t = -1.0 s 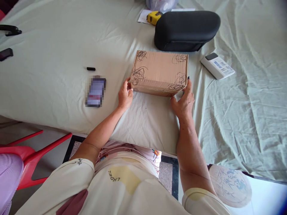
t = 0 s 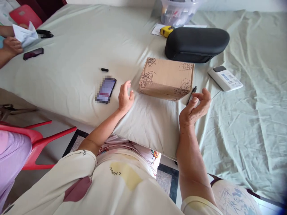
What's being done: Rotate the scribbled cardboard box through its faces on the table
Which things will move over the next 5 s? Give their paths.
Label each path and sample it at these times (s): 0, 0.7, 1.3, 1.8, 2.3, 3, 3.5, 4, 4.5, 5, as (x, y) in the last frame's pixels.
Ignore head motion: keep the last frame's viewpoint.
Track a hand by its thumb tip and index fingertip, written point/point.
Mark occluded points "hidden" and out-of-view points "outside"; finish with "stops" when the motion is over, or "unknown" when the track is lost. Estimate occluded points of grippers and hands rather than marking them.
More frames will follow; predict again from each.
smartphone with lit screen: (106, 90) (107, 89) (140, 93) (137, 91) (107, 88) stops
left hand: (130, 91)/(129, 82) (110, 98)/(101, 92) (144, 107)/(129, 99) (142, 104)/(127, 96) (110, 95)/(101, 91) (141, 92)/(141, 87) (146, 90)/(136, 78) (146, 85)/(138, 71) (150, 88)/(145, 76) (159, 95)/(166, 84)
right hand: (196, 99)/(201, 87) (182, 98)/(180, 90) (137, 122)/(137, 112) (141, 114)/(140, 107) (160, 104)/(155, 101) (174, 103)/(179, 92) (176, 101)/(196, 88) unknown

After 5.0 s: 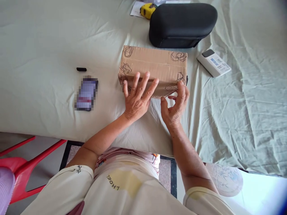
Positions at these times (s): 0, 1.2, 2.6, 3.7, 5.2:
scribbled cardboard box: (153, 70) (154, 66) (157, 71) (154, 73) (159, 73)
left hand: (150, 94)/(156, 81) (149, 101)/(157, 87) (140, 94)/(129, 75) (136, 92)/(136, 86) (131, 94)/(123, 75)
right hand: (163, 99)/(178, 81) (169, 98)/(183, 80) (152, 106)/(154, 91) (174, 93)/(187, 79) (181, 98)/(185, 89)

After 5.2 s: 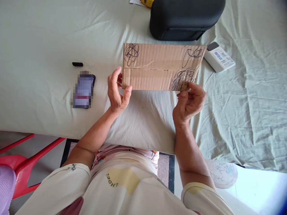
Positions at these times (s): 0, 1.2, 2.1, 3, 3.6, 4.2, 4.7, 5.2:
scribbled cardboard box: (161, 67) (154, 67) (157, 66) (154, 65) (148, 61) (144, 57) (155, 62) (155, 64)
left hand: (130, 90)/(122, 69) (137, 90)/(140, 77) (150, 92)/(146, 78) (155, 101)/(150, 79) (147, 96)/(140, 77) (137, 89)/(129, 75) (130, 90)/(130, 82) (144, 93)/(143, 77)
right hand: (183, 94)/(187, 84) (174, 94)/(195, 75) (170, 93)/(179, 77) (170, 97)/(183, 77) (162, 93)/(165, 83) (167, 92)/(169, 81) (168, 93)/(168, 82) (146, 106)/(149, 89)

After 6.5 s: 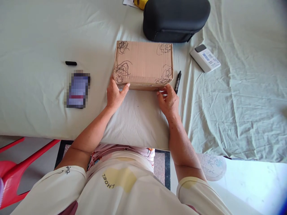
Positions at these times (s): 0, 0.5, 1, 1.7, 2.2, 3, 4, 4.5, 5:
scribbled cardboard box: (143, 65) (151, 66) (148, 67) (140, 62) (143, 59) (142, 64) (145, 69) (145, 67) (141, 66)
left hand: (128, 84)/(116, 73) (123, 88)/(113, 68) (129, 85)/(114, 65) (148, 105)/(152, 87) (148, 103)/(154, 94) (115, 80)/(105, 64) (124, 84)/(116, 69) (143, 94)/(146, 78) (136, 91)/(142, 76)
right hand: (157, 93)/(159, 84) (177, 93)/(187, 80) (172, 92)/(176, 79) (148, 105)/(155, 91) (165, 94)/(176, 75) (159, 91)/(162, 80) (171, 90)/(170, 81) (146, 95)/(150, 80) (162, 91)/(166, 76)

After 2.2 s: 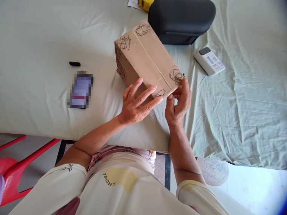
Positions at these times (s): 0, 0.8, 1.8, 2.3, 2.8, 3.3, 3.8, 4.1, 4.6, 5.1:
scribbled cardboard box: (147, 61) (146, 66) (148, 71) (148, 69) (145, 69) (140, 66) (147, 68) (147, 66) (149, 61) (145, 60)
left hand: (150, 105)/(157, 96) (119, 82)/(109, 66) (127, 85)/(119, 70) (146, 96)/(149, 81) (139, 93)/(145, 78) (150, 103)/(148, 83) (142, 98)/(147, 90) (137, 90)/(139, 84) (132, 87)/(127, 76) (125, 86)/(129, 73)
right hand: (168, 97)/(180, 78) (162, 93)/(165, 82) (174, 92)/(174, 84) (149, 97)/(153, 82) (165, 93)/(170, 79) (151, 103)/(153, 88) (159, 97)/(163, 80) (164, 92)/(165, 83) (153, 96)/(152, 92) (168, 92)/(170, 83)

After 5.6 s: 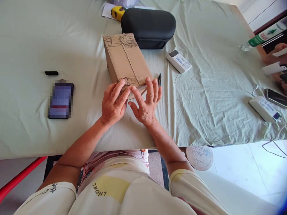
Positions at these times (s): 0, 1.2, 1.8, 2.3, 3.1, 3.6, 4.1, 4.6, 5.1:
scribbled cardboard box: (126, 64) (126, 68) (136, 80) (131, 80) (127, 78) (124, 74) (125, 73) (127, 73) (125, 74)
left hand: (124, 98)/(130, 87) (132, 103)/(119, 88) (127, 107)/(122, 97) (107, 95)/(112, 86) (108, 88)/(99, 71) (125, 101)/(119, 80) (128, 100)/(123, 84) (124, 98)/(123, 84) (106, 93)/(114, 82)
right hand: (127, 100)/(131, 86) (128, 114)/(130, 95) (149, 95)/(153, 79) (159, 89)/(158, 80) (149, 97)/(150, 86) (135, 109)/(138, 92) (139, 102)/(140, 89) (150, 94)/(155, 79) (137, 105)/(134, 95)

